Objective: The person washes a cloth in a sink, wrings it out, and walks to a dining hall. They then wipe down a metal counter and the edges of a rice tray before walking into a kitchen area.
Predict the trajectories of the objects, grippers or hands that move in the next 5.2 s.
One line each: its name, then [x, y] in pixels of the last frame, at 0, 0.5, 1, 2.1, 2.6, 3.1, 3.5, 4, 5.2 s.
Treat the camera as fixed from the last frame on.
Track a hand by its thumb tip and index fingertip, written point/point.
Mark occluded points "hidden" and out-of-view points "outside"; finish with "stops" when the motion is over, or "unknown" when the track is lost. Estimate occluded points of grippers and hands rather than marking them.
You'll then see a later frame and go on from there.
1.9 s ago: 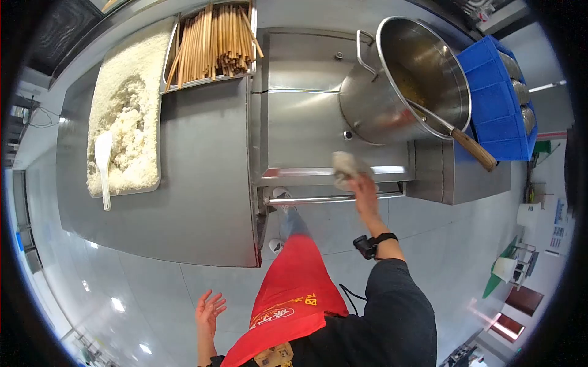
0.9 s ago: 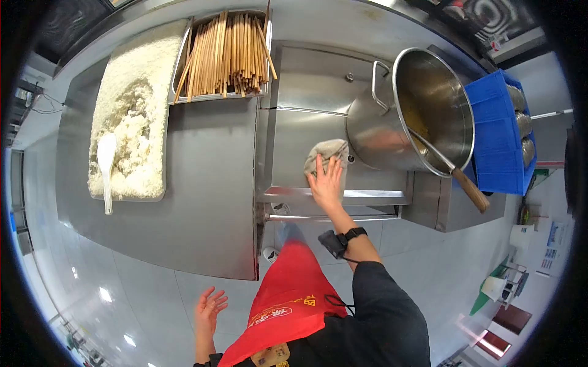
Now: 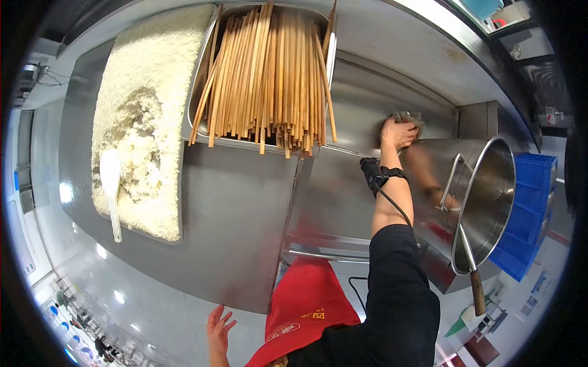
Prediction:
grey-beige cleaning cloth: [406, 125] [392, 119] [417, 122] [351, 112] [317, 209] [311, 295] [227, 303] [224, 193] [158, 263]
left hand: [222, 321]/[218, 307] [217, 318]/[215, 305] [213, 316]/[213, 303] [206, 316]/[206, 304] [210, 326]/[208, 312] [202, 353]/[200, 341] [192, 351]/[190, 340] [144, 309]/[146, 298] [77, 218]/[86, 217]
right hand: [395, 119]/[413, 124] [388, 122]/[397, 113] [407, 118]/[425, 119] [357, 119]/[363, 104] [293, 213]/[290, 204] [314, 297]/[311, 287] [229, 303]/[221, 293] [198, 182]/[209, 159] [141, 239]/[146, 235]

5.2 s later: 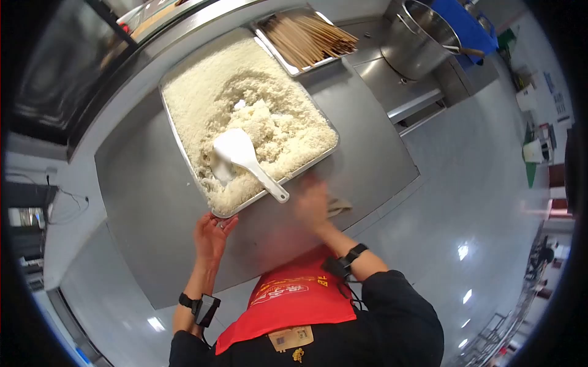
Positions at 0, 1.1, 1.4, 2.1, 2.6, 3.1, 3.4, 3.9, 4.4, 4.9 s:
grey-beige cleaning cloth: [326, 206] [331, 86] [339, 103] [273, 247] [384, 144] [228, 246] [182, 208] [153, 123] [139, 117] [108, 199]
left hand: [207, 215]/[221, 210] [200, 213]/[210, 212] [202, 210]/[213, 207] [202, 209]/[220, 209] [204, 246]/[202, 234] [153, 302]/[146, 293] [142, 314]/[134, 307] [139, 305]/[130, 301] [145, 303]/[130, 300] [147, 305]/[131, 301]
right hand: [294, 201]/[298, 188] [319, 89]/[315, 76] [323, 122]/[311, 111] [289, 249]/[272, 242] [383, 165]/[391, 150] [228, 268]/[225, 249] [181, 215]/[187, 198] [150, 130]/[155, 113] [133, 121]/[133, 109] [102, 207]/[97, 198]

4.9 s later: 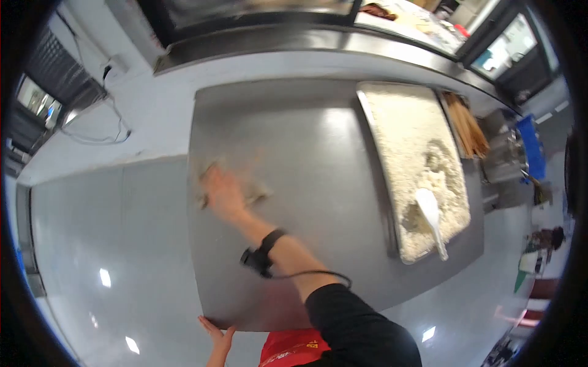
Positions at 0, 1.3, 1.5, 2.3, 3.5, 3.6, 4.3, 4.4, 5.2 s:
grey-beige cleaning cloth: [230, 187] [341, 131] [311, 173] [269, 295] [243, 333] [256, 337] [394, 301] [409, 292] [282, 341]
left hand: [234, 328]/[200, 316] [228, 326]/[200, 314] [227, 328]/[200, 315] [220, 361]/[211, 351] outside/[214, 365] outside/[215, 364] [275, 357]/[272, 344] [289, 353]/[286, 340] outside/[242, 365]
right hand: [211, 193]/[206, 176] [337, 135]/[338, 121] [304, 179]/[302, 164] [264, 284]/[255, 275] [238, 346]/[229, 342] [252, 351]/[242, 348] [382, 307]/[385, 297] [400, 303]/[401, 296] [400, 307]/[411, 294]

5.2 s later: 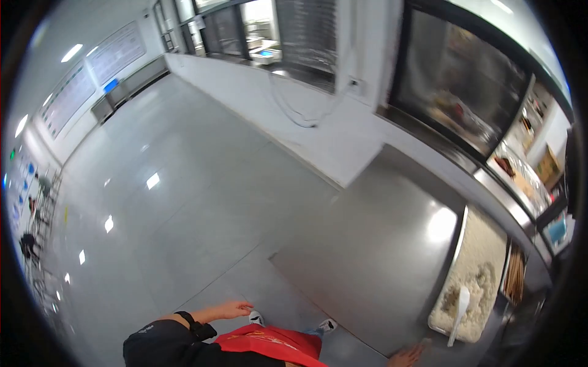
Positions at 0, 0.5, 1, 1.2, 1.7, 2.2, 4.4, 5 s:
grey-beige cleaning cloth: [329, 303] [267, 264] [188, 250] [165, 257] [126, 277] [124, 349] hidden hidden
left hand: [249, 314]/[253, 308] [158, 322]/[160, 320] [146, 326]/[149, 326] [145, 333]/[149, 335] outside outside unknown
right hand: [408, 347]/[420, 344] [263, 267]/[268, 257] [184, 238]/[185, 241] [159, 256]/[164, 259] [127, 279]/[129, 280] [125, 351]/[130, 354] unknown

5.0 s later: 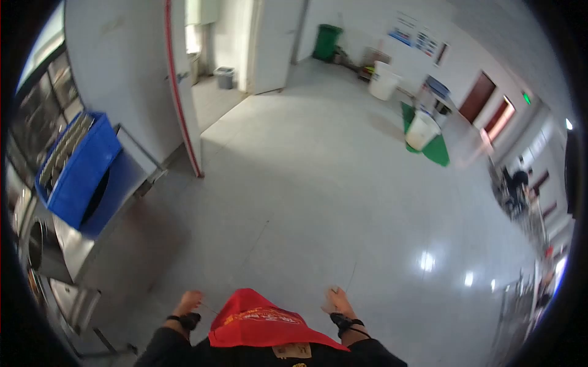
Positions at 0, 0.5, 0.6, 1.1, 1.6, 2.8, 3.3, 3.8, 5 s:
grey-beige cleaning cloth: [331, 300] [306, 221] [299, 190] [282, 110] [272, 88] [294, 81] hidden hidden [392, 72]
left hand: [199, 300]/[201, 300] [197, 198]/[198, 199] [212, 165]/[213, 167] [208, 138]/[210, 140] [203, 101]/[203, 104] [264, 54]/[264, 56] unknown
right hand: [325, 299]/[328, 297] [303, 216]/[302, 221] [302, 205]/[304, 208] [279, 106]/[281, 109] [278, 82]/[275, 85] [298, 80]/[300, 82] unknown

